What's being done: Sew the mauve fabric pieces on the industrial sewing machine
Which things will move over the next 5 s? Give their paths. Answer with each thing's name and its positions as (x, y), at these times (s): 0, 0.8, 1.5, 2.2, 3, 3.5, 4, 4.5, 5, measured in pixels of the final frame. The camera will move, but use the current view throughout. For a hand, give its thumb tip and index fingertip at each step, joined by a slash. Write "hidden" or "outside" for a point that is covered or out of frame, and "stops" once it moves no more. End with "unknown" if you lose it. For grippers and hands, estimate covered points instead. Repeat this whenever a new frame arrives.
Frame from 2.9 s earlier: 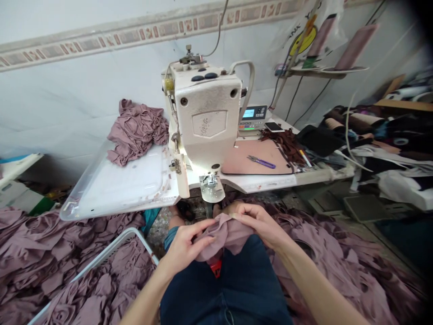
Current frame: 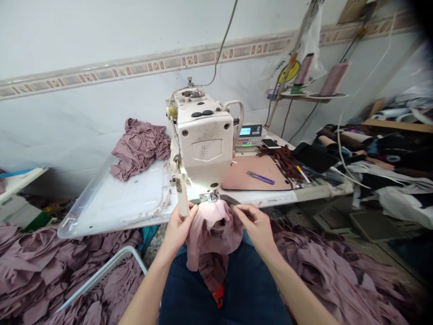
mauve fabric piece: (214, 229) (226, 266) (220, 263) (217, 238) (221, 231) (219, 230) hidden hidden hidden
left hand: (198, 208)/(194, 210) (207, 250)/(200, 257) (210, 249)/(210, 245) (204, 213)/(201, 222) (184, 204)/(184, 201) (144, 201)/(142, 199) (130, 200)/(127, 199) (148, 169)/(138, 153) (156, 153)/(157, 143)
right hand: (235, 209)/(235, 214) (227, 247)/(239, 259) (228, 242)/(237, 251) (229, 209)/(233, 216) (244, 219)/(252, 236) (240, 237)/(240, 244) unknown

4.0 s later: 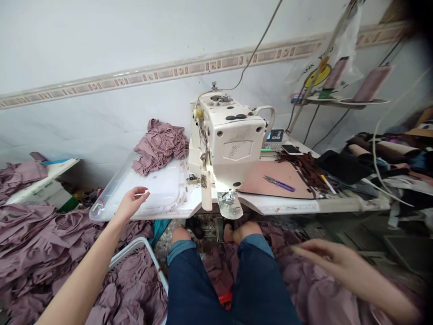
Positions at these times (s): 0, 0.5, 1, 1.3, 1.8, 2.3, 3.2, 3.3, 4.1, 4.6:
pile of mauve fabric pieces: (160, 145) (160, 145) (159, 144) (158, 144) (159, 145) (159, 144) (161, 150) (158, 156) (156, 182) hidden
left hand: (152, 192)/(148, 191) (166, 165)/(158, 150) (173, 151)/(174, 142) (171, 147)/(172, 146) (179, 154)/(173, 145) (181, 152)/(171, 150) (165, 162)/(167, 160) (165, 170)/(166, 167) (130, 145)/(131, 152) unknown

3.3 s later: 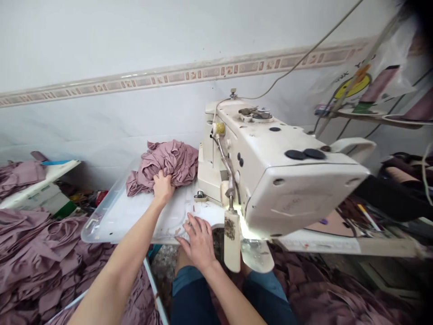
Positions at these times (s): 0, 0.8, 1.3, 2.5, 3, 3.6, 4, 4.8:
pile of mauve fabric pieces: (164, 166) (160, 197) hidden (163, 198) stops
mauve fabric piece: hidden hidden hidden (119, 195) (119, 195) (129, 184) (105, 204) outside
left hand: (171, 183)/(173, 179) (134, 155)/(134, 161) unknown
right hand: (180, 236)/(183, 226) (183, 237)/(182, 227) (182, 237)/(182, 226) (185, 239)/(184, 227) (181, 246)/(184, 228) (184, 245)/(184, 228) (185, 254)/(185, 233) outside

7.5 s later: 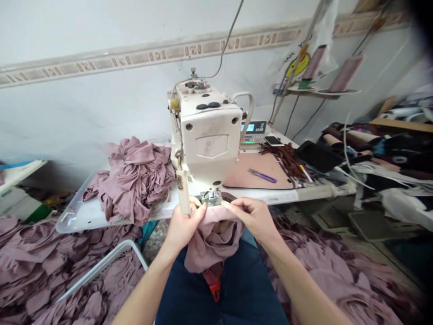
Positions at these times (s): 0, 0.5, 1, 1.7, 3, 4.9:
mauve fabric piece: (214, 237) (215, 229) (198, 222) (227, 278) (218, 238) hidden
left hand: (205, 206)/(199, 210) (206, 195)/(197, 202) (189, 205)/(187, 208) (224, 274)/(221, 259) (206, 213)/(204, 221) (193, 264)/(190, 269)
right hand: (225, 204)/(228, 212) (228, 197)/(229, 203) (221, 228)/(209, 235) (222, 279)/(231, 289) (228, 211)/(229, 218) (281, 243)/(285, 241)

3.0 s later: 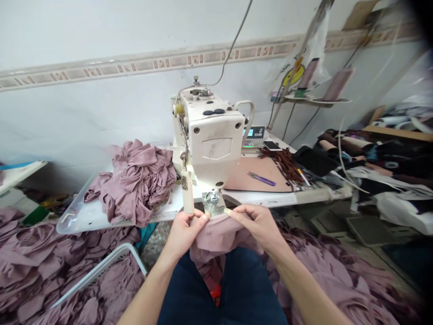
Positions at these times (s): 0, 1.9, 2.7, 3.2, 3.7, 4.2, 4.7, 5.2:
mauve fabric piece: hidden (187, 263) (213, 256) (217, 241) (222, 236) (223, 240) (220, 240) (219, 224)
left hand: (208, 213)/(206, 222) (197, 262)/(193, 268) (207, 238)/(212, 237) (204, 223)/(208, 236) (209, 215)/(205, 222) (209, 224)/(212, 221) (206, 215)/(206, 224) (208, 198)/(199, 204)
right hand: (229, 211)/(231, 218) (281, 244)/(285, 242) (222, 237)/(225, 252) (228, 220)/(227, 232) (229, 212)/(229, 222) (237, 222)/(237, 234) (230, 212)/(231, 223) (232, 198)/(230, 208)

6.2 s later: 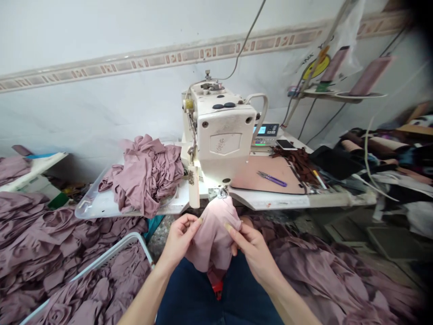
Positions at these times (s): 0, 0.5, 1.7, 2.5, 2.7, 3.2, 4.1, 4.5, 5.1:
mauve fabric piece: (214, 235) (242, 291) (224, 230) (236, 238) (242, 239) (304, 272) hidden hidden hidden
mauve fabric piece: hidden hidden hidden hidden hidden (137, 188) (223, 251) (221, 257) (221, 251)
left hand: (201, 220)/(200, 227) (240, 285)/(229, 274) (214, 203)/(207, 208) (166, 206)/(166, 208) (143, 215)/(139, 215) (142, 214)/(136, 211) (218, 252)/(212, 260) (217, 244)/(218, 242) (211, 235)/(217, 236)
right hand: (227, 228)/(228, 237) (233, 274)/(240, 284) (236, 203)/(237, 212) (258, 237)/(257, 243) (263, 232)/(258, 233) (312, 233)/(321, 245) (225, 255)/(224, 250) (231, 247)/(234, 255) (231, 233)/(235, 246)

